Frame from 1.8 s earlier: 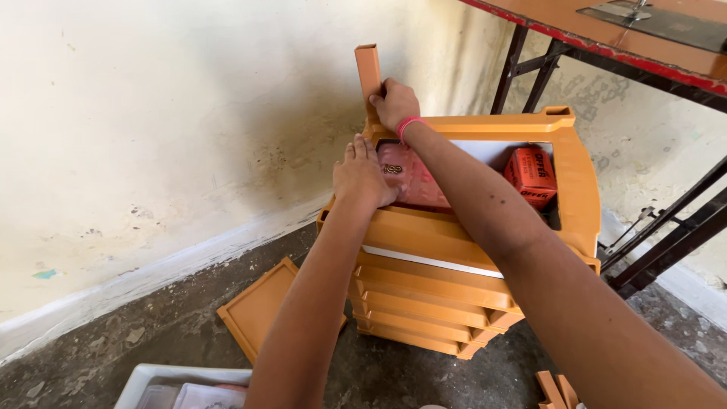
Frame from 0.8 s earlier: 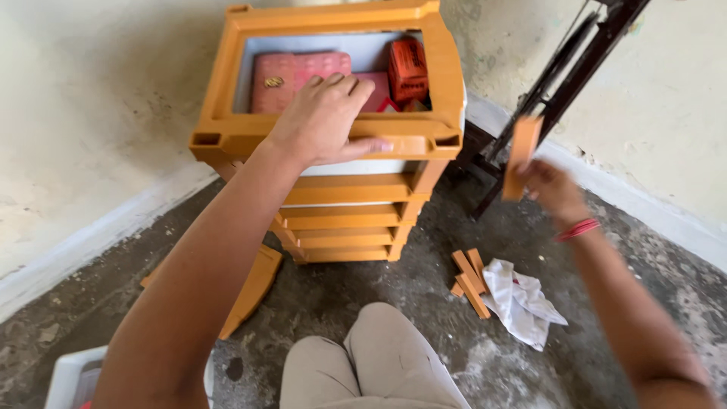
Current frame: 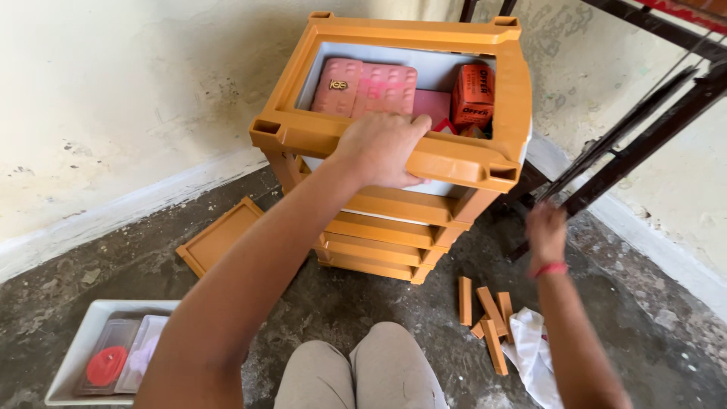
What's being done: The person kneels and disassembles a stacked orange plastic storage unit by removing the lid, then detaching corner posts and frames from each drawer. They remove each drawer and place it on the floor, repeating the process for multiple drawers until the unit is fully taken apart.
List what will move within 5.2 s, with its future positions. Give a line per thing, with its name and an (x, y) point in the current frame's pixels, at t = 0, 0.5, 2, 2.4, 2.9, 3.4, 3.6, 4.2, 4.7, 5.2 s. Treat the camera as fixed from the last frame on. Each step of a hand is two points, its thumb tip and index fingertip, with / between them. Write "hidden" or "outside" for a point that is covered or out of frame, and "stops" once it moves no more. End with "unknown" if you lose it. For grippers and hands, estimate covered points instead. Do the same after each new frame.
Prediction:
orange rectangular plastic frame: (398, 93) (389, 89) (380, 85) (390, 83) (401, 60) (222, 170) (157, 172) (182, 248) (238, 250) (234, 255)
left hand: (422, 183)/(413, 135) (411, 179)/(411, 129) (377, 182)/(359, 145) (379, 199)/(361, 140) (339, 196)/(342, 158) (102, 249)/(140, 221) (57, 244)/(62, 227) (196, 251)/(191, 255) (263, 259)/(273, 261) (196, 204)/(173, 202)
right hand: (539, 203)/(539, 201) (465, 204)/(478, 127) (432, 172)/(429, 112) (465, 140)/(455, 87) (496, 164)/(495, 93) (392, 157)/(352, 117) (336, 161)/(326, 81) (349, 180)/(357, 136) (344, 186)/(342, 144) (349, 200)/(348, 151)

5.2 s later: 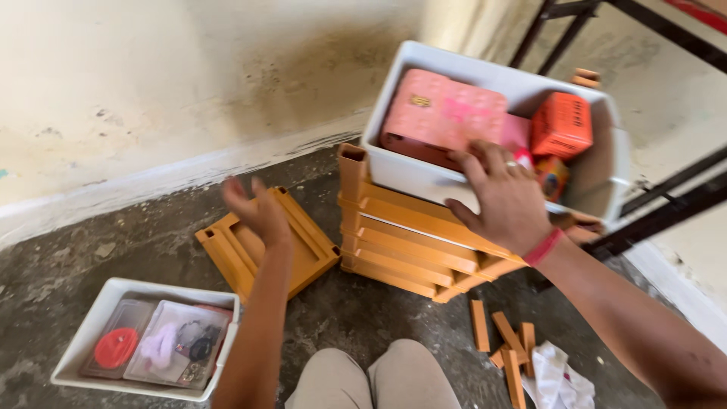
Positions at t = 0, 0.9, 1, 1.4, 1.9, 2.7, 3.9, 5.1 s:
white drawer with pink wallet and orange box: (494, 134) (522, 117) (524, 123) (569, 70) (340, 180) (114, 302) (135, 331) (135, 331)
orange plastic corner post: (579, 231) (579, 231) (579, 231) (579, 231) (579, 231) (579, 231) (579, 231) (583, 204)
left hand: (260, 182)/(236, 178) (485, 151)/(492, 148) (491, 137)/(497, 134) (501, 81)/(513, 74) (310, 206)/(304, 195) (114, 352)/(107, 350) (238, 248)/(214, 217) (522, 252)/(544, 202)
right hand: (448, 202)/(457, 152) (608, 201)/(610, 177) (608, 197)/(617, 178) (654, 178)/(685, 149) (467, 283)/(474, 271) (409, 212)/(430, 158) (411, 221)/(405, 178) (567, 187)/(578, 195)

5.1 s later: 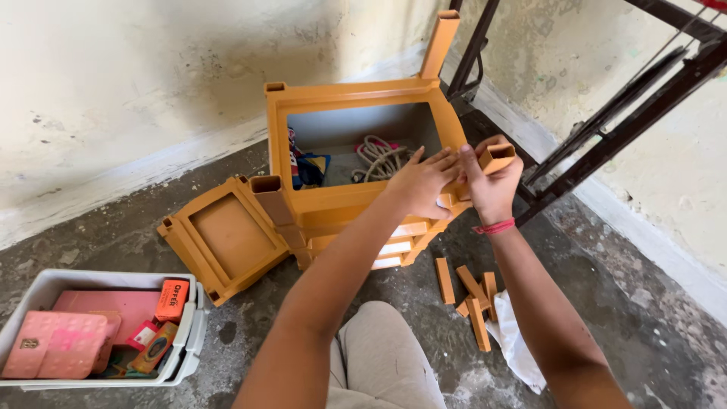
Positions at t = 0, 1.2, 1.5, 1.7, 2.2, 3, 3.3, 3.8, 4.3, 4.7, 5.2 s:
orange plastic corner post: (486, 166) (357, 190) (357, 193) (341, 166) (371, 105) (296, 123) (296, 122) (295, 120) (297, 120) (297, 117) (380, 105)
orange plastic corner post: (274, 202) (270, 196) (251, 117) (264, 112) (358, 135) (263, 147) (264, 146) (263, 144) (266, 143) (263, 144) (352, 135)
orange plastic corner post: (440, 44) (440, 44) (440, 44) (440, 44) (440, 44) (438, 57) (438, 51) (445, 41) (437, 45) (442, 33) (415, 99)
left hand: (445, 219)/(460, 169) (293, 175)/(279, 194) (268, 63)/(264, 82) (291, 98)/(293, 86) (367, 154)/(358, 135) (283, 136)/(279, 119) (283, 136)/(278, 117) (283, 135)/(279, 116) (284, 135)/(279, 114) (285, 137)/(279, 115) (362, 136)/(355, 108)
right hand: (464, 151)/(476, 158) (332, 192)/(325, 180) (329, 193)/(325, 183) (312, 172)/(327, 152) (387, 93)/(372, 83) (411, 73)/(437, 74) (413, 62)/(442, 61) (427, 60)/(452, 56) (420, 62)/(443, 62) (419, 58)/(439, 54) (394, 123)/(385, 107)

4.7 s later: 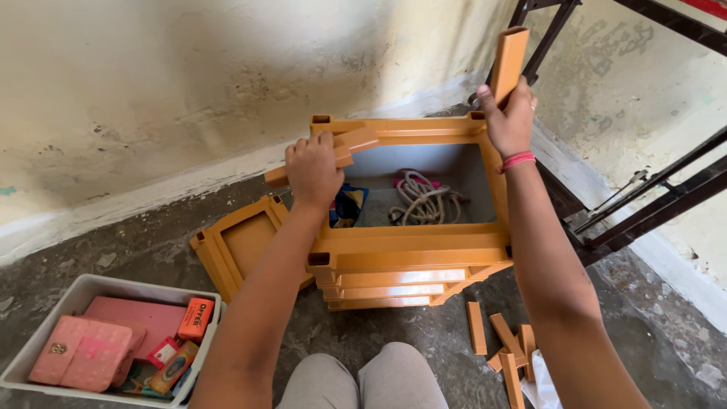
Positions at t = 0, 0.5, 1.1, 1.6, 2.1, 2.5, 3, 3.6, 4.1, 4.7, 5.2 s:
orange plastic corner post: (344, 144) (436, 143) (473, 181) (542, 180) (672, 213) (601, 275) (518, 307) (493, 306) stops
orange plastic corner post: (308, 168) (403, 170) (427, 214) (501, 215) (623, 240) (577, 295) (507, 321) (481, 300) stops
orange plastic corner post: (507, 70) (482, 147) (466, 155) (539, 147) (682, 181) (607, 254) (537, 331) (487, 335) stops
left hand: (331, 164)/(327, 143) (413, 173)/(409, 145) (485, 198)/(472, 191) (546, 212)/(501, 153) (557, 298)/(582, 259) (547, 374)/(569, 362) (499, 381)/(525, 370) (428, 286)/(436, 239) (402, 282)/(409, 227) (343, 270)/(317, 241) (335, 268)/(329, 243)
right hand: (476, 92)/(498, 88) (451, 165)/(440, 145) (440, 228)/(430, 218) (494, 224)/(488, 201) (605, 242)/(609, 221) (567, 296)/(574, 287) (502, 322)/(515, 324) (570, 262)/(590, 247) (437, 292)/(447, 230) (388, 276)/(378, 225) (377, 261)/(354, 212)

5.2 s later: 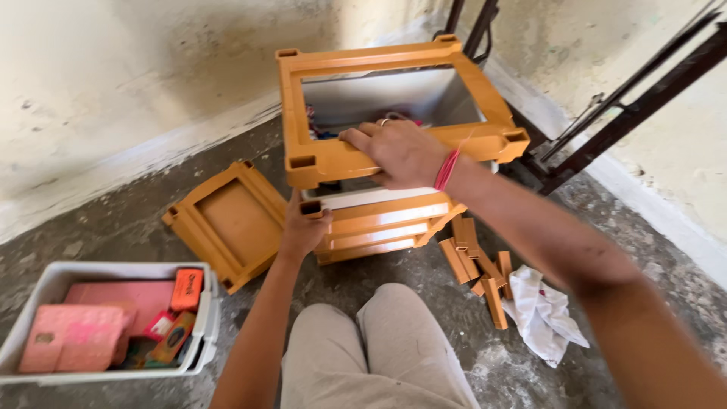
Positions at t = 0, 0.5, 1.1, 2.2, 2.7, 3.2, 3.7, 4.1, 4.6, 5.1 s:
orange rectangular plastic frame: (398, 108) (390, 83) (406, 86) (423, 25) (405, 66) (187, 126) (198, 170) (221, 205) (238, 203) (231, 218)
left hand: (328, 212)/(319, 188) (328, 212)/(304, 168) (337, 235)/(288, 183) (378, 192)/(362, 190) (238, 108)/(315, 115) (151, 200)/(159, 180) (227, 192)/(217, 190) (259, 231)/(256, 228) (269, 225)/(274, 232) (261, 226)/(267, 234)
right hand: (372, 190)/(345, 144) (372, 142)/(330, 100) (412, 127)/(385, 89) (504, 90)/(488, 52) (495, 132)/(489, 92) (362, 112)/(359, 57) (387, 168)/(390, 160) (383, 175)/(391, 170) (381, 194)/(393, 177) (396, 196)/(394, 189)

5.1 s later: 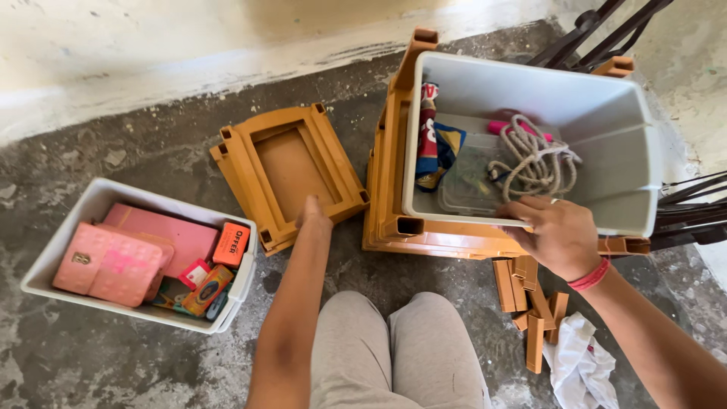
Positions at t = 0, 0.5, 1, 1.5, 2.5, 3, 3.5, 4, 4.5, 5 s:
white drawer with coiled rope: (528, 144) (553, 100) (306, 163) (60, 212) (133, 241) stops
orange plastic corner post: (400, 227) (400, 227) (400, 227) (400, 227) (400, 227) (402, 213) (605, 133) (615, 270) (619, 258) outside
orange plastic corner post: (622, 245) (622, 245) (622, 245) (622, 245) (622, 245) (622, 245) (603, 239) (589, 234) (590, 232) outside
left hand: (311, 187)/(313, 196) (452, 141)/(349, 76) (227, 273)/(239, 247) (167, 249)/(169, 245) (268, 202)/(260, 200) (412, 231)/(410, 178) (418, 234)/(422, 205) (528, 262)/(569, 223) (524, 245)/(565, 224) (514, 245)/(563, 224)
right hand: (502, 224)/(502, 215) (537, 208)/(544, 194) (464, 202)/(448, 187) (474, 202)/(475, 166) (443, 243)/(451, 202) (374, 219)/(385, 211) (552, 137)/(575, 127) (584, 248)/(602, 237) (583, 236)/(597, 235) outside

